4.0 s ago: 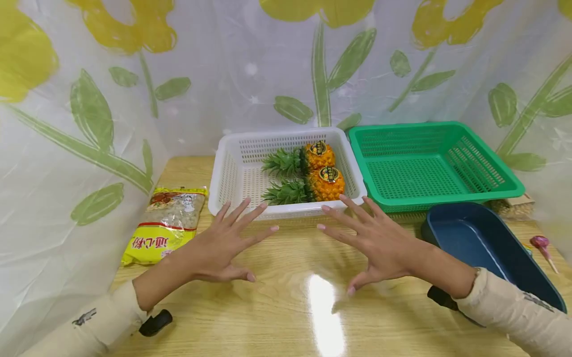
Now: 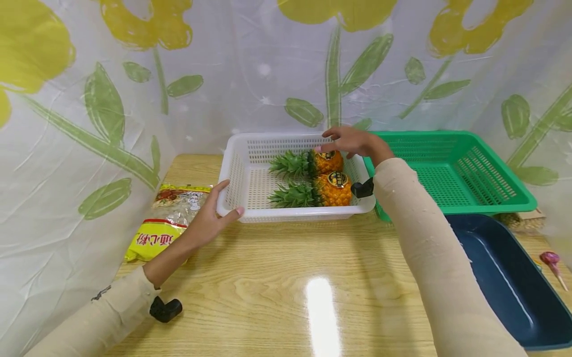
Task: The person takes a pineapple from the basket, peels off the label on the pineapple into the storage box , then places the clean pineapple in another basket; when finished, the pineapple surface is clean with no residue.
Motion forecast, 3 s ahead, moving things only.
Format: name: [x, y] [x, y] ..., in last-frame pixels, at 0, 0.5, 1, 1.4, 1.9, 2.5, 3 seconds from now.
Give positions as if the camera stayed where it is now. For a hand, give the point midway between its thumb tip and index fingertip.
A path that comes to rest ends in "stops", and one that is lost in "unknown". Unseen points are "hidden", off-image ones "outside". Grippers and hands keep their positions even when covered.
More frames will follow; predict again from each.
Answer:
right hand: [312, 143] [310, 150] [308, 155] stops

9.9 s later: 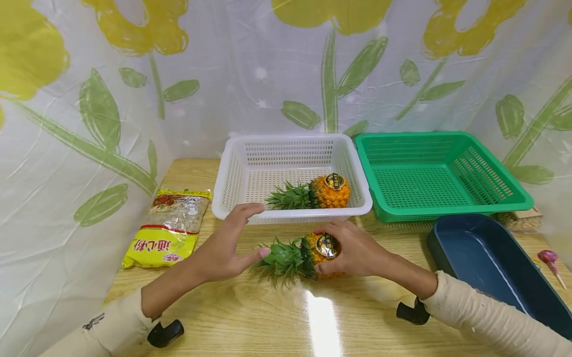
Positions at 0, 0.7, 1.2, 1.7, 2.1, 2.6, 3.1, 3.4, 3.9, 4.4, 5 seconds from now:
round black and gold label: [327, 246] [327, 246] [327, 246] [327, 246] [326, 244] [325, 245] [324, 246] [323, 248] [328, 245] [336, 245] [360, 240]
left hand: [261, 227] [287, 256] [285, 254] stops
right hand: [307, 248] [307, 248] [306, 248] [314, 238] [317, 241] [318, 241] [321, 242] [322, 245] [324, 246] [332, 246] [356, 239]

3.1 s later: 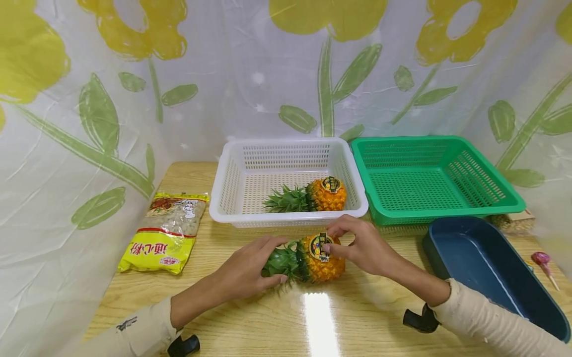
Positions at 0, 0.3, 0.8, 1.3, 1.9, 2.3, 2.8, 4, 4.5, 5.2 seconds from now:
round black and gold label: [321, 247] [319, 249] [323, 245] [331, 245] [356, 241] [376, 241] [395, 239] [442, 234] [453, 238] [448, 246]
right hand: [317, 244] [319, 247] [321, 248] [329, 248] [353, 241] [371, 238] [388, 235] [438, 229] [450, 233] [440, 240]

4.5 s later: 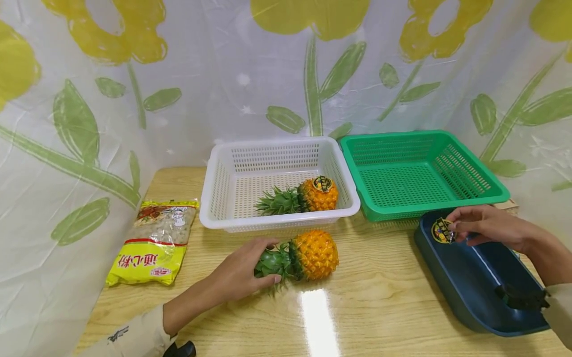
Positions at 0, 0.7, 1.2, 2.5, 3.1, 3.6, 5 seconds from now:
right hand: [440, 226] [431, 233] [431, 229] [374, 241] [326, 242] [302, 250] [293, 251]

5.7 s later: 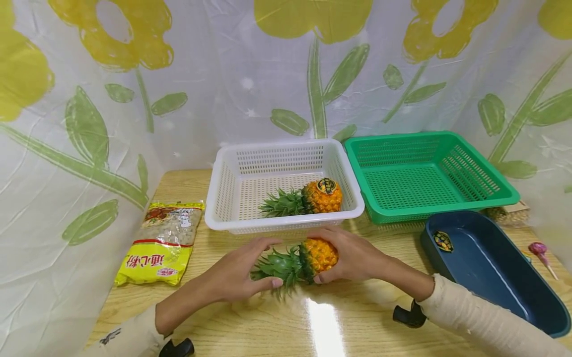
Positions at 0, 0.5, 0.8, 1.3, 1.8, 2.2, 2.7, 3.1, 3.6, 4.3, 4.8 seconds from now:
small pineapple with green crown: [307, 260] [317, 261] [322, 259] [332, 257] [346, 248] [356, 241] [369, 224] [381, 202] [398, 179] [411, 165] [415, 157]
left hand: [276, 258] [265, 237] [262, 227] [258, 218] [256, 217] [256, 220] [255, 226] stops
right hand: [304, 255] [312, 256] [319, 254] [328, 251] [340, 243] [350, 238] [363, 220] [378, 199] [394, 178] [406, 161] [411, 153]

